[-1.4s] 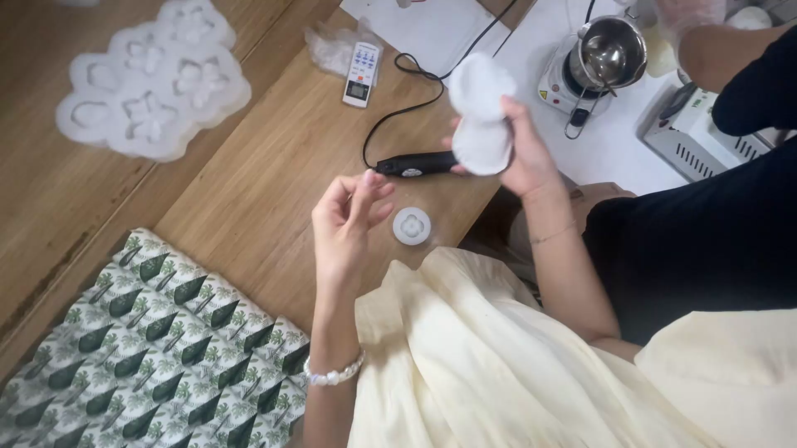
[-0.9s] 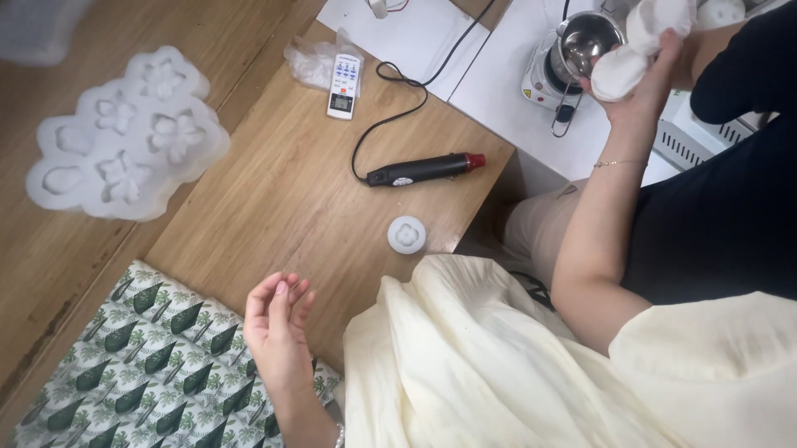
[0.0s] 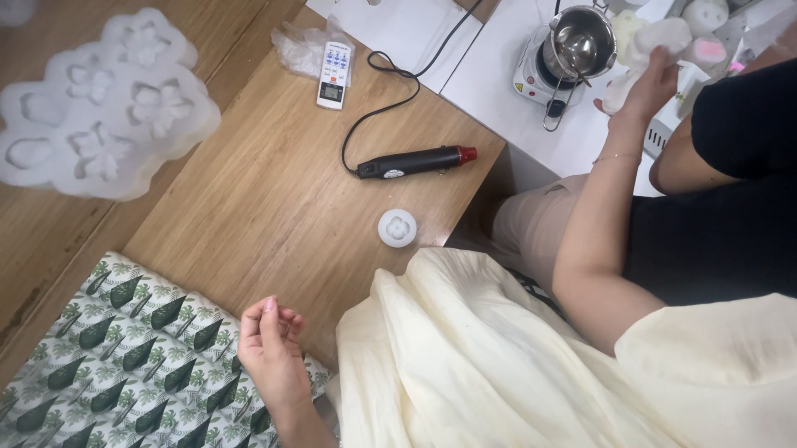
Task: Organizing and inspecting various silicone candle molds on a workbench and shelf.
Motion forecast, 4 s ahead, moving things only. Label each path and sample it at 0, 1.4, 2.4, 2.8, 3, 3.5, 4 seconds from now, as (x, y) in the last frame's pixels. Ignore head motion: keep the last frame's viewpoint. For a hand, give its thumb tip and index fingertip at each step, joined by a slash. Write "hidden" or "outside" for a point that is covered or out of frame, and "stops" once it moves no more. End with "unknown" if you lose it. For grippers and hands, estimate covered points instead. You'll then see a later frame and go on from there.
white round two-part mold: (645, 62) (307, 243) (297, 282) (322, 255) (337, 248) (332, 282) (284, 298)
left hand: (267, 306)/(273, 304) (256, 277)/(254, 245) (293, 282)/(285, 243) (334, 260)/(305, 232) (341, 260)/(310, 229) (290, 259)/(317, 254) (237, 312)/(246, 291)
right hand: (664, 49)/(658, 49) (341, 192)/(311, 192) (302, 329)/(245, 274) (331, 310)/(283, 237) (342, 275)/(313, 191) (328, 277)/(322, 259) (313, 318)/(288, 272)

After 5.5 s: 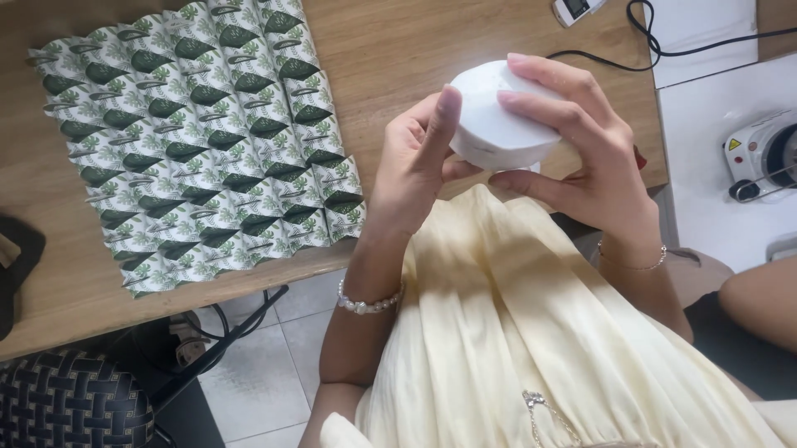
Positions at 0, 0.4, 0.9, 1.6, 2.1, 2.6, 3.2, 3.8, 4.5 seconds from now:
white round two-part mold: (501, 115) (510, 100) (539, 96) (559, 110) (555, 108) (543, 128) (530, 140) (480, 143) (754, 104)
left hand: (445, 98)/(488, 100) (495, 138)/(476, 85) (497, 164)/(481, 88) (504, 202)/(489, 95) (483, 183)/(484, 114) (474, 176)/(489, 117) (476, 188)/(479, 107) (451, 132)/(473, 102) (767, 103)/outside
right hand: (489, 184)/(507, 97) (542, 131)/(530, 77) (637, 82)/(588, 79) (681, 116)/(617, 84) (693, 91)/(615, 86) (673, 84)/(611, 71) (550, 216)/(552, 137) (507, 203)/(495, 166) unknown

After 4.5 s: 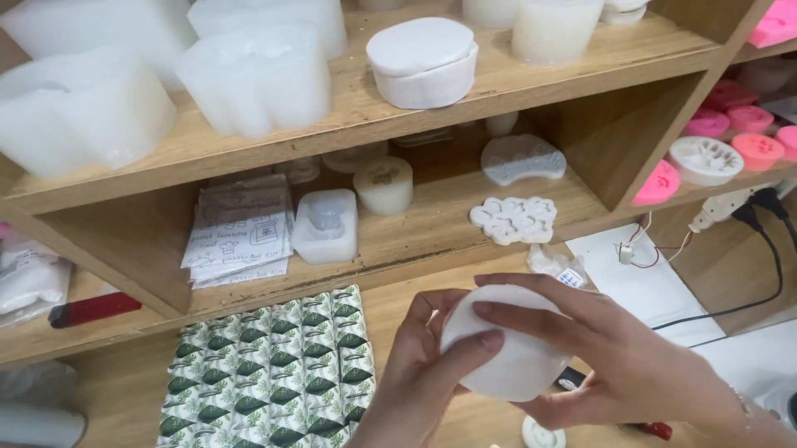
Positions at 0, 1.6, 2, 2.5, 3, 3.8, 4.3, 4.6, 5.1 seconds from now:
white round two-part mold: (504, 342) (401, 10) (396, 19) (401, 25) stops
translucent flower-shaped mold: hidden hidden outside outside outside (465, 371) (448, 385) (445, 387) (451, 388)
left hand: (487, 337)/(472, 300) outside outside outside (347, 54)/(324, 31) (437, 375)/(418, 317) (443, 393)/(441, 349) (435, 407)/(428, 355) (444, 408)/(437, 354)
right hand: (532, 407)/(487, 310) (416, 21)/outside (408, 22)/outside outside outside (515, 367)/(507, 314) (462, 404)/(456, 354) (471, 413)/(454, 352) (483, 415)/(465, 357)

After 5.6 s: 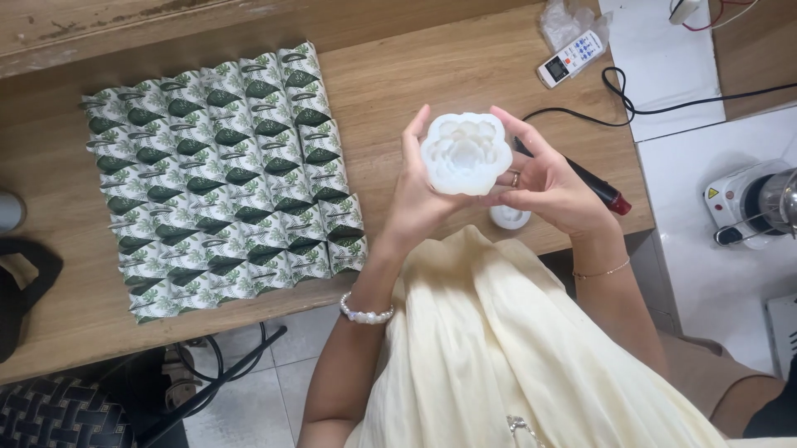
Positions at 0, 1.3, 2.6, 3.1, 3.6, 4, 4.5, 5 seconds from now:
translucent flower-shaped mold: (466, 153) (497, 177) hidden hidden (442, 169) (428, 194) (408, 167) (392, 150)
translucent heart-shaped mold: hidden hidden hidden hidden hidden (613, 125) (509, 130) (482, 153)
left hand: (493, 196)/(424, 106) (522, 193)/(462, 124) unknown
right hand: (498, 196)/(494, 111) (464, 223)/(512, 142) unknown

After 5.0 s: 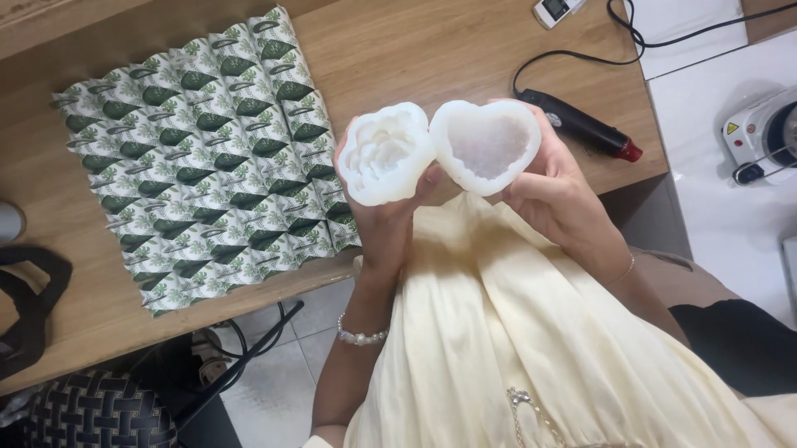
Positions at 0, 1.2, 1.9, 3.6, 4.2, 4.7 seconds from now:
translucent flower-shaped mold: (385, 153) (399, 167) (428, 163) hidden hidden hidden
translucent heart-shaped mold: (484, 144) (508, 148) (587, 142) hidden hidden hidden
left hand: (440, 172)/(367, 118) (438, 198)/(366, 137) (446, 186)/(411, 141) unknown
right hand: (506, 185)/(495, 104) (500, 220)/(542, 72) (551, 198)/(616, 88) unknown

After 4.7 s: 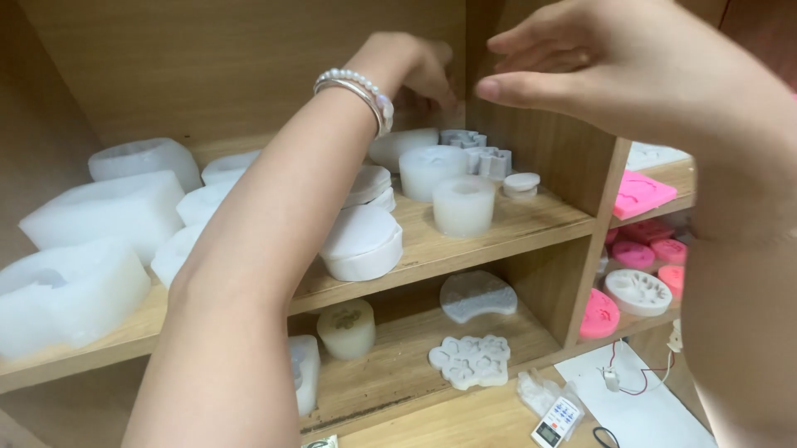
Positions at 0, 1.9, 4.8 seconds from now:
small white round lidded mold: (521, 185) (521, 185) (486, 226)
left hand: (455, 111)/(435, 92) (450, 152)/(435, 102) outside
right hand: (489, 102)/(508, 53) (508, 111)/(500, 94) (486, 226)/(503, 214)

